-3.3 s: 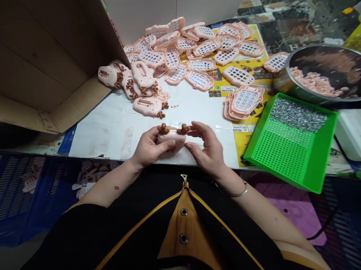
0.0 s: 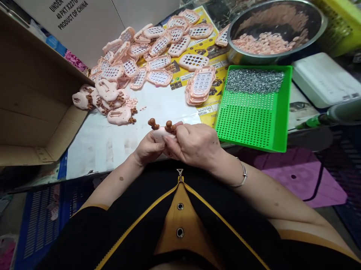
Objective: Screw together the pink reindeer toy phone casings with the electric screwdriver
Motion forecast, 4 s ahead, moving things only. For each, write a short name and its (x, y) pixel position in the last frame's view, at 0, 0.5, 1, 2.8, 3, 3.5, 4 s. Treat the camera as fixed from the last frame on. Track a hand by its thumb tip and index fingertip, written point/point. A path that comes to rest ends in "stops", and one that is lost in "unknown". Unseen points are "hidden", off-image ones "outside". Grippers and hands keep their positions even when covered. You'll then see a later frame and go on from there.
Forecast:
pink reindeer toy phone: (164, 137) (178, 133) (194, 125) stops
electric screwdriver: (341, 114) (341, 114) hidden outside (356, 80) outside outside
left hand: (169, 145)/(176, 133) (180, 134)/(183, 123) (199, 120)/(201, 114) (203, 120)/(207, 114) stops
right hand: (163, 138)/(176, 135) (180, 141)/(192, 142) unknown

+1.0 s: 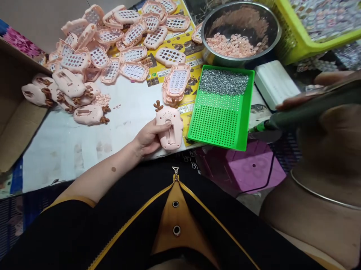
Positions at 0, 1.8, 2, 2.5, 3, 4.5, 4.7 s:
electric screwdriver: hidden (306, 92) (296, 89) (301, 94) (305, 65) (290, 86) (295, 89)
left hand: (173, 123)/(176, 116) (177, 123)/(181, 117) (177, 123)/(181, 118) (178, 127)/(181, 119) (177, 125)/(180, 117) (179, 129)/(179, 126) (180, 130)/(179, 127)

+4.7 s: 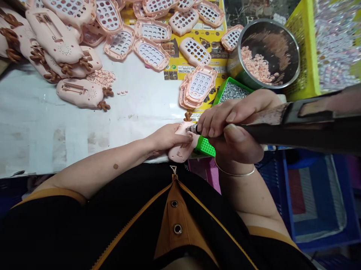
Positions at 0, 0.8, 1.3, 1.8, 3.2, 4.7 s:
pink reindeer toy phone: (183, 141) (184, 128) (182, 123) (179, 120) stops
electric screwdriver: (293, 124) (316, 101) (318, 99) (325, 169) (316, 93) (303, 176)
left hand: (196, 140)/(194, 136) (191, 117)/(190, 115) (190, 125)/(189, 118) (188, 121)/(184, 115) (187, 121)/(184, 113) (190, 120)/(184, 112)
right hand: (220, 131)/(231, 129) (278, 93)/(283, 90) (269, 92)/(276, 89) (271, 161)/(264, 157) (272, 89)/(276, 82) (229, 159)/(238, 142)

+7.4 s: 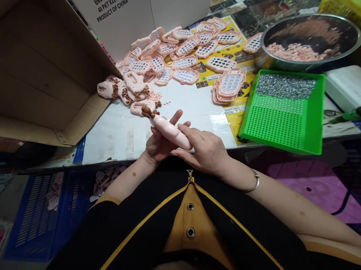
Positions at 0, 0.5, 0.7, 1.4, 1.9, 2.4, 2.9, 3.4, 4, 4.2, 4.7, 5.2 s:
pink reindeer toy phone: (170, 131) (176, 127) (182, 133) (181, 133) (175, 138) (172, 141) (136, 161) hidden hidden hidden hidden hidden
pink back casing with antlers: (141, 108) (141, 108) (141, 108) (141, 108) (141, 108) (141, 108) (141, 108) (141, 108) (143, 112) (140, 106) (161, 121) (156, 130)
pink front casing with keypad: (230, 83) (230, 83) (230, 83) (230, 83) (230, 83) (230, 83) (230, 83) (230, 83) (230, 83) (228, 85) (204, 92) (173, 121)
left hand: (157, 129)/(175, 116) (184, 132)/(180, 122) (184, 138)/(183, 127) (176, 139)/(176, 133) (180, 141)/(180, 133) (173, 146)/(166, 128) (131, 164)/(137, 151) (143, 124)/(144, 113) (151, 122)/(149, 106) (149, 115)/(142, 98) (146, 101)/(169, 108) (136, 110)/(168, 112)
right hand: (172, 151)/(174, 128) (187, 145)/(197, 113) (192, 138)/(187, 130) (191, 135)/(191, 132) (188, 147)/(191, 120) (181, 152)/(177, 148) (163, 157)/(163, 157) (166, 148)/(167, 149) (189, 117)/(187, 118) (225, 97)/(227, 103) (210, 111)/(206, 115) (189, 138)/(184, 124)

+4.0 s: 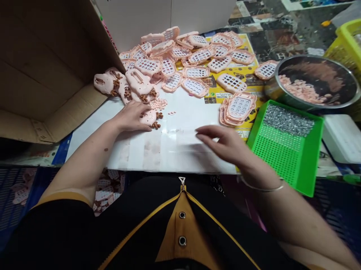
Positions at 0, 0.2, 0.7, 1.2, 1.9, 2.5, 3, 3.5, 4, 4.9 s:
pink back casing with antlers: (144, 116) (143, 112) (167, 137) (160, 147) (167, 158) (174, 151) (178, 150) (178, 165) (177, 157) (184, 158)
pink front casing with keypad: (240, 107) (238, 108) (217, 113) (181, 140) (187, 152) (180, 149) (184, 151) (185, 163) (184, 155) (188, 154)
left hand: (152, 130)/(151, 110) (152, 124)/(145, 102) (155, 114)/(176, 123) (142, 123)/(175, 126) (151, 131)/(183, 139) (179, 139)/(184, 140) (188, 149)/(186, 137) (175, 154)/(181, 143) (185, 156)/(182, 144) (187, 155)/(183, 142)
right hand: (196, 137)/(193, 136) (233, 119)/(232, 125) (219, 134)/(212, 135) (194, 162)/(193, 147) (193, 159)/(179, 144) (176, 165)/(178, 139) (175, 167)/(175, 146) (183, 179)/(170, 160) (177, 165)/(182, 161) (187, 165)/(180, 147)

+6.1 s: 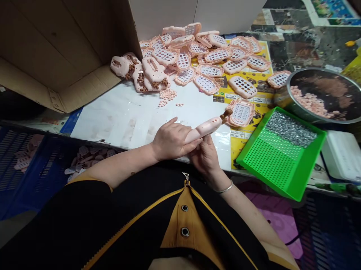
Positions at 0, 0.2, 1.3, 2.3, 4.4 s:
electric screwdriver: (344, 189) (344, 189) outside outside hidden
pink back casing with antlers: (204, 129) (198, 127) (222, 142) (235, 139) (233, 143)
left hand: (200, 142)/(195, 138) (204, 140)/(197, 128) (230, 137)/(232, 136) (247, 134)/(244, 133) (247, 142)/(245, 137)
right hand: (200, 133)/(196, 129) (195, 135)/(192, 131) outside (328, 103)/(323, 93) unknown

